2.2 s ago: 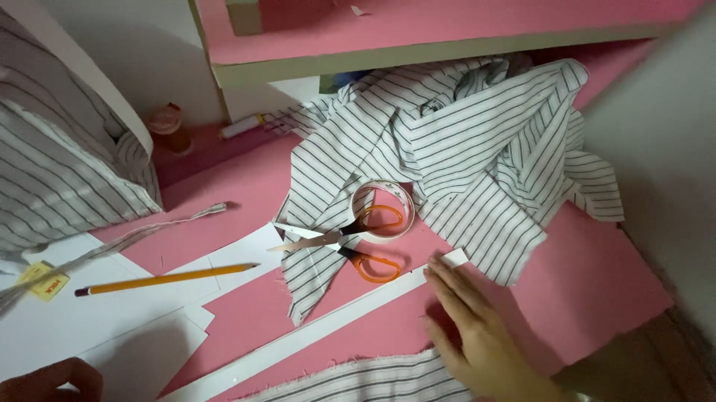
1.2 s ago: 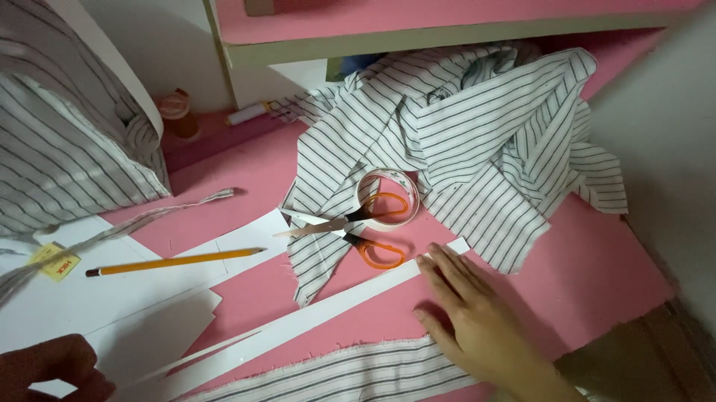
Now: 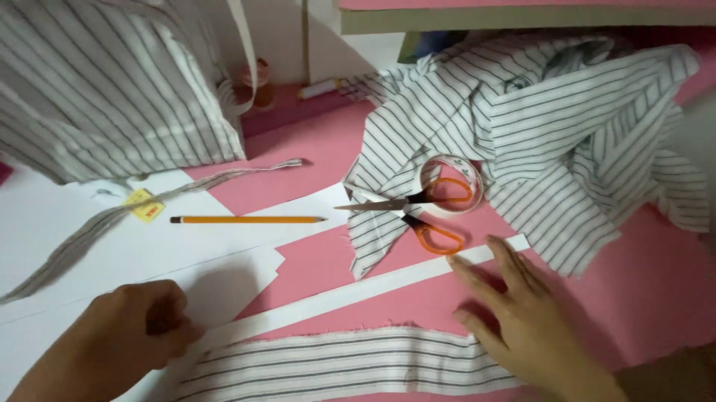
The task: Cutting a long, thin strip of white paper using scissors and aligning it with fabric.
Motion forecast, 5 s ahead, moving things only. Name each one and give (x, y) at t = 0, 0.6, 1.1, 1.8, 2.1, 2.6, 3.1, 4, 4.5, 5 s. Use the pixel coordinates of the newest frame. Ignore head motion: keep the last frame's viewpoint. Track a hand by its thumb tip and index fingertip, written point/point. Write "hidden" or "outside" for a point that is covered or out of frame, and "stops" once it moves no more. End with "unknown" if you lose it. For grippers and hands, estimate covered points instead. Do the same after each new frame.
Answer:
long white paper strip: (356, 293) (356, 293) (356, 293) (356, 293) (356, 293) (356, 293) (354, 295) (401, 259) (388, 216) (411, 246)
wide striped fabric strip: (364, 362) (364, 362) (364, 362) (364, 362) (364, 362) (364, 362) (364, 362) (364, 362) (393, 326) (355, 317)
left hand: (191, 334)/(168, 341) (197, 333)/(183, 340) (195, 340)/(168, 340) (450, 369)/(446, 301) (410, 372)/(372, 289) (256, 392)/(212, 333) (209, 363)/(204, 310) (170, 379)/(162, 343) (211, 346)/(198, 346) (305, 335)/(312, 319)
right hand: (462, 315)/(455, 263) (460, 315)/(454, 261) (461, 317)/(454, 260) (467, 318)/(455, 264) (464, 322)/(455, 265) (464, 322)/(454, 267) (477, 290)/(473, 242) (491, 308)/(488, 325) (486, 271)/(475, 253) (462, 278)/(452, 254)

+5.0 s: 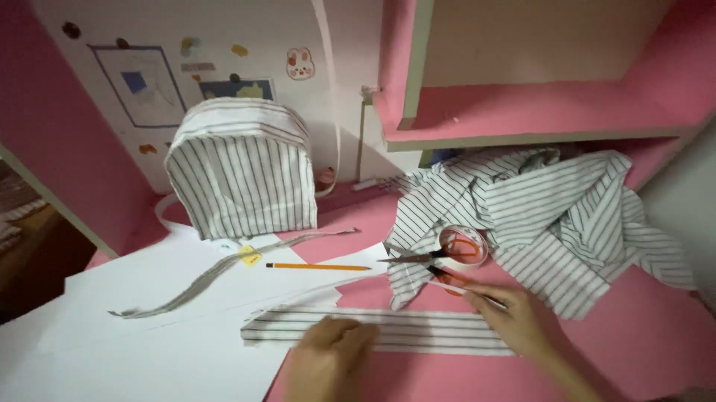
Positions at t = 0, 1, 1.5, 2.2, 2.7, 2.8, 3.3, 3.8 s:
long white paper strip: (431, 281) (439, 283) (435, 285) (436, 287) (409, 305) (402, 329) (389, 393) (399, 390)
wide striped fabric strip: (392, 331) (369, 329) (403, 331) (399, 337) stops
long white tape strip: (330, 61) (330, 61) (330, 61) (334, 78) (334, 78) (334, 78) hidden hidden
left hand: (358, 333)/(362, 322) (433, 328)/(429, 330) (393, 339)/(397, 344) (343, 225)/(352, 211) (387, 316)/(377, 331) (370, 347)/(363, 366) outside/(314, 362) outside/(410, 372)
right hand: (468, 299)/(461, 287) (471, 294)/(463, 285) (474, 298)/(469, 293) (478, 299)/(470, 290) (493, 305)/(487, 308) (504, 315)/(503, 328) (546, 372)/(524, 351) outside/(407, 385)

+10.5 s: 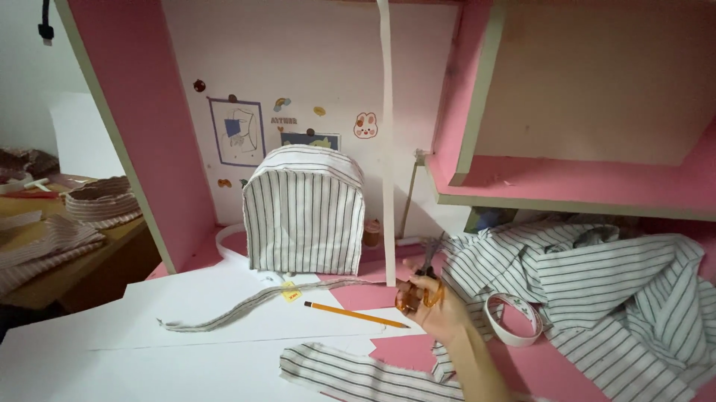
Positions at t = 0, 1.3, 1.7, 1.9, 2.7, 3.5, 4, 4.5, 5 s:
orange-handled scissors: (426, 268) (444, 347) (431, 367) (429, 364) (431, 362) (431, 362) (429, 363) (427, 362) (423, 364)
long white tape strip: (387, 140) (405, 150) (412, 154) (409, 155) (411, 158) (410, 161) (411, 160) (407, 163) (405, 163)
left hand: (429, 365)/(436, 349) (399, 310)/(398, 293) (414, 313)/(390, 297) (416, 314)/(391, 296) (418, 317)/(391, 299) (418, 319)/(391, 300) (412, 320)/(388, 299) (407, 321)/(389, 298) (401, 308)/(399, 318)
right hand: (412, 279)/(404, 265) (431, 358)/(430, 366) (412, 381)/outside (412, 379)/(413, 390) (414, 380)/(413, 378) (411, 385)/(414, 374) (408, 391)/(412, 375) stops

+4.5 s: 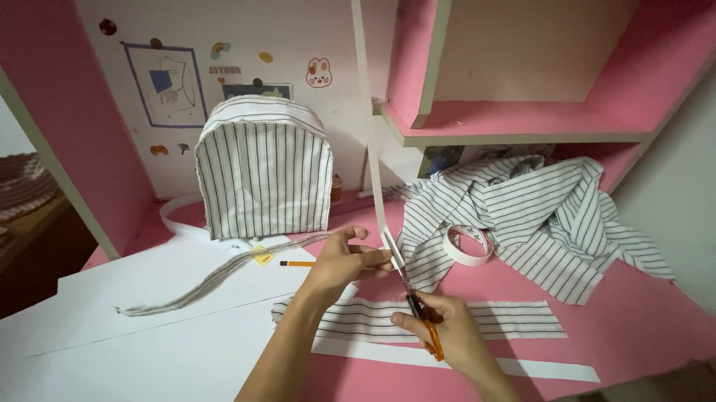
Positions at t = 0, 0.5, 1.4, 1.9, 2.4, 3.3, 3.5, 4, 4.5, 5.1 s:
orange-handled scissors: (407, 286) (404, 288) (402, 289) (403, 290) (402, 290) (398, 281) (395, 277) (391, 270) stops
left hand: (388, 253)/(366, 237) (381, 242)/(380, 251) (381, 241)/(379, 249) (380, 241)/(379, 247) (379, 241)/(378, 247) (380, 245)/(377, 254) stops
right hand: (392, 317)/(393, 302) (392, 316)/(391, 301) (390, 317)/(389, 304) (388, 317)/(389, 307) (386, 320)/(388, 305) (388, 298)/(394, 315) (382, 294)/(390, 311) (376, 284)/(376, 288) (374, 282)/(372, 279) (372, 290)/(383, 297)

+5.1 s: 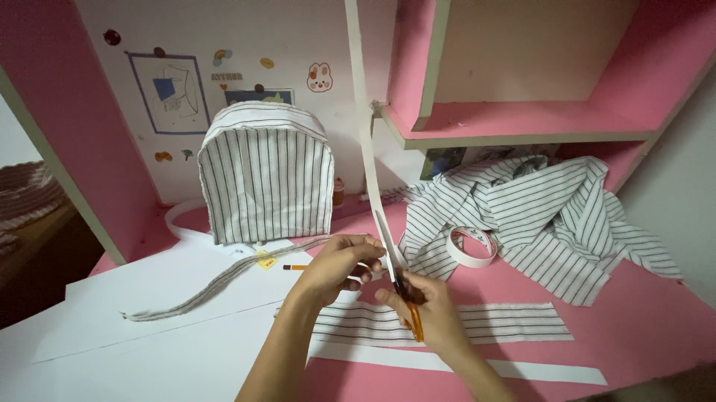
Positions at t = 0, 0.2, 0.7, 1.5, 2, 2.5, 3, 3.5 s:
orange-handled scissors: (396, 275) (396, 275) (393, 277) (392, 280) (391, 281) (389, 277) (386, 271) (379, 246)
left hand: (382, 251)/(378, 258) (381, 249)/(376, 258) (365, 224)/(368, 232) (372, 228)/(375, 237) (371, 229)/(374, 236) (369, 230)/(371, 239) (368, 229)/(369, 237) (367, 234)/(372, 239)
right hand: (376, 294)/(387, 301) (373, 297)/(387, 303) (371, 298)/(391, 301) (369, 298)/(397, 308) (368, 301)/(386, 300) (374, 295)/(376, 294) (376, 289)/(377, 294) (361, 263)/(359, 249)

